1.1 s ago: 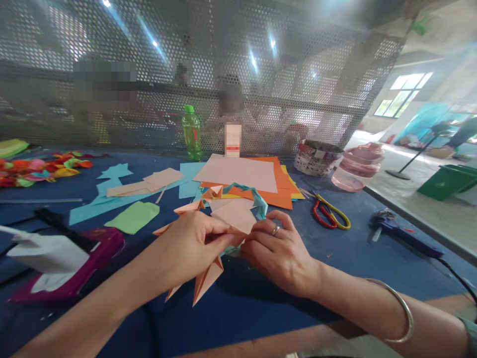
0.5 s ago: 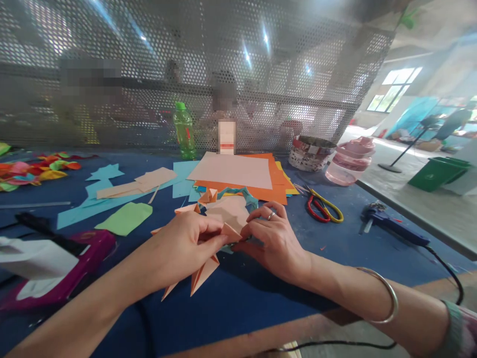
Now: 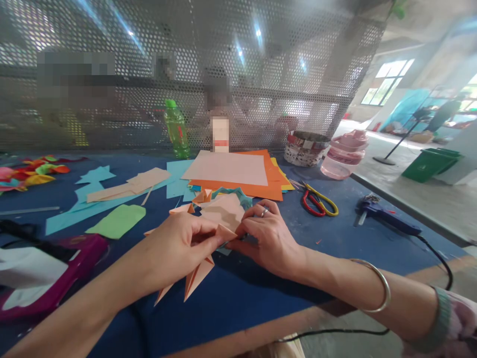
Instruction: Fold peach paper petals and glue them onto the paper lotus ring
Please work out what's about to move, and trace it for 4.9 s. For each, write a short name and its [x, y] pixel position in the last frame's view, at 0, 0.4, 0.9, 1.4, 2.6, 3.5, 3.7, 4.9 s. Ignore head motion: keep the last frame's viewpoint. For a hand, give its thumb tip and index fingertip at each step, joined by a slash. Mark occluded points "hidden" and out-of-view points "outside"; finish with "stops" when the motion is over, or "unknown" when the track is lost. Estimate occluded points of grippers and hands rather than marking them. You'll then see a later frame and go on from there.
peach and blue paper lotus ring: [211, 225] [211, 225] [213, 224] [210, 223] [214, 213] [211, 218] [210, 208] [235, 171]
left hand: [224, 238]/[227, 243] [225, 241]/[230, 244] [226, 251]/[240, 225] [203, 216]/[211, 206] [217, 239]/[218, 244] [201, 200]/[205, 198] [172, 170]/[179, 175] [203, 202]/[206, 206]
right hand: [228, 240]/[242, 239] [227, 244]/[241, 240] [227, 247]/[230, 240] [229, 246]/[233, 247] [225, 244]/[237, 249] [229, 251]/[235, 246] [231, 239]/[237, 240] [238, 216]/[242, 218]

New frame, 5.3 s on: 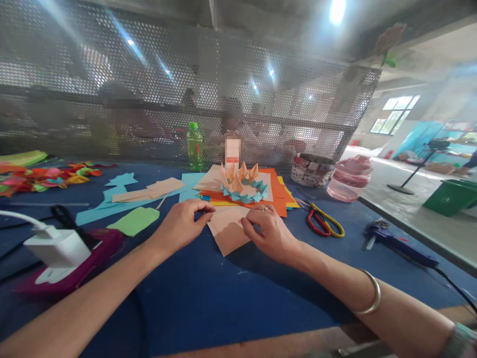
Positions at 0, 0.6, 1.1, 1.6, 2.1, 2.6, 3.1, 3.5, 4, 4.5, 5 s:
peach paper square: [230, 229] [231, 225] [232, 230] [232, 227] [231, 227] [225, 210] [232, 210] [235, 209] [232, 212] stops
left hand: [213, 213]/[215, 213] [218, 217]/[214, 219] [220, 216]/[215, 222] [220, 213]/[218, 221] [229, 222]/[229, 223] [220, 211]/[216, 212] [222, 218]/[229, 217] [225, 207]/[231, 209] [229, 216]/[228, 215] stops
right hand: [242, 220]/[252, 237] [206, 357]/[238, 329] [242, 217]/[239, 219] [248, 218]/[244, 217] [248, 216]/[243, 215] [254, 219]/[246, 195] [240, 217]/[239, 220] [243, 210]/[253, 220] [243, 213]/[250, 201] [242, 213]/[246, 220] [241, 212]/[249, 222]

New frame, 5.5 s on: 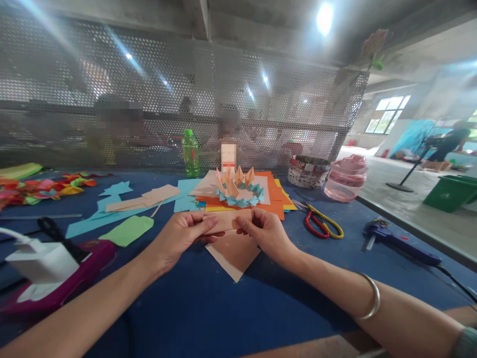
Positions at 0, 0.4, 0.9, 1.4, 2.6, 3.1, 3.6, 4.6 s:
peach paper square: [227, 221] [224, 223] [224, 224] [225, 225] [219, 220] [209, 212] [226, 228] [226, 221]
left hand: [223, 220]/[225, 220] [229, 233]/[227, 228] [228, 232]/[224, 230] [229, 233]/[227, 227] [222, 227]/[217, 219] [213, 221]/[208, 212] [228, 238]/[222, 228] [214, 230]/[208, 221]
right hand: [236, 217]/[243, 227] [234, 223]/[245, 232] [225, 236]/[229, 230] [226, 238]/[224, 230] [231, 226]/[241, 232] [243, 212]/[247, 217] [225, 239]/[227, 238] [232, 229]/[232, 227]

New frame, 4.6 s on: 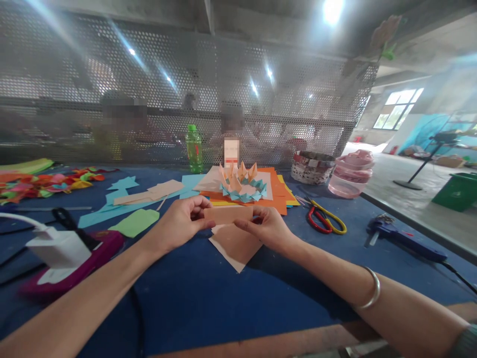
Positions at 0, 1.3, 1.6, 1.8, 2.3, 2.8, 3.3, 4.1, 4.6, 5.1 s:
peach paper square: [228, 215] [223, 216] [225, 219] [229, 216] [229, 215] [225, 216] [229, 211] [223, 230] [220, 220] [223, 218]
left hand: [217, 223]/[211, 215] [229, 229]/[231, 223] [229, 231]/[231, 228] [224, 225]/[219, 228] [217, 225]/[210, 228] [214, 225]/[205, 230] [214, 209]/[209, 218] [225, 236]/[233, 224] [225, 226]/[224, 218] [229, 228]/[231, 220]
right hand: [235, 222]/[234, 221] [230, 227]/[230, 226] [229, 229]/[227, 227] [232, 225]/[230, 221] [235, 219]/[238, 225] [244, 215]/[244, 224] [248, 211]/[249, 217] [244, 219]/[242, 223] [245, 225]/[230, 211] [233, 234]/[224, 230]

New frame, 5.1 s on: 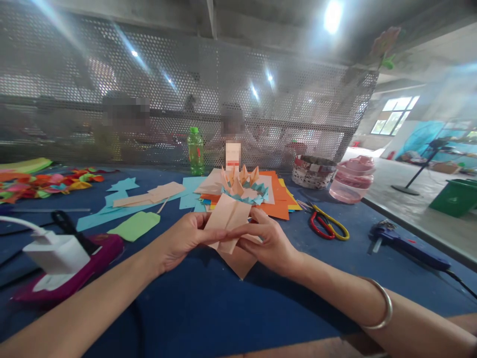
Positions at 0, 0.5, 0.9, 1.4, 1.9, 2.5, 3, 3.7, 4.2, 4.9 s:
peach paper square: [227, 223] [230, 222] [232, 220] [230, 229] [229, 240] [232, 240] [231, 240] [230, 241] [228, 237] [231, 244]
left hand: [233, 233]/[234, 224] [231, 236]/[227, 235] [232, 235]/[227, 238] [215, 242]/[227, 253] [204, 247]/[222, 263] [206, 244]/[230, 256] [207, 246]/[229, 260] [211, 247]/[225, 263] [216, 229]/[224, 234] [224, 250]/[225, 262]
right hand: [237, 238]/[227, 235] [240, 237]/[230, 226] [232, 246]/[231, 245] [243, 248]/[234, 255] [234, 243]/[236, 244] [233, 242]/[238, 244] [234, 242]/[238, 242] [232, 245]/[236, 235] [236, 242]/[235, 236] [238, 247]/[237, 241]

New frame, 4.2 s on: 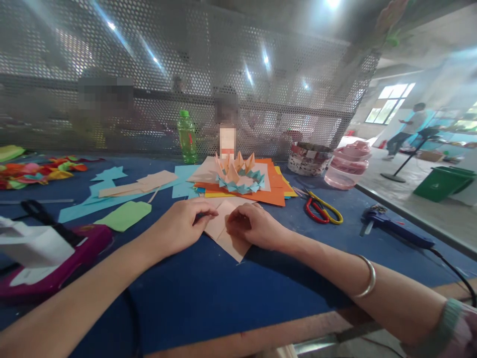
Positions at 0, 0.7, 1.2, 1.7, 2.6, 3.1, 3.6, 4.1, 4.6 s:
peach paper square: [223, 225] [227, 231] [230, 236] [233, 238] [232, 240] [229, 238] [228, 236] [229, 236] [233, 237]
left hand: [211, 217]/[219, 222] [219, 237]/[220, 249] [227, 244]/[227, 249] [231, 241]/[228, 247] [229, 240]/[228, 247] [226, 240]/[221, 238] [216, 235]/[220, 247] [211, 256]/[230, 268] [214, 259]/[235, 268]
right hand: [231, 230]/[230, 224] [233, 234]/[233, 228] [234, 244]/[234, 243] [234, 248]/[233, 241] [228, 253]/[233, 241] [227, 253]/[235, 240] [226, 255]/[236, 237] [233, 248]/[233, 239] [233, 237]/[236, 236]

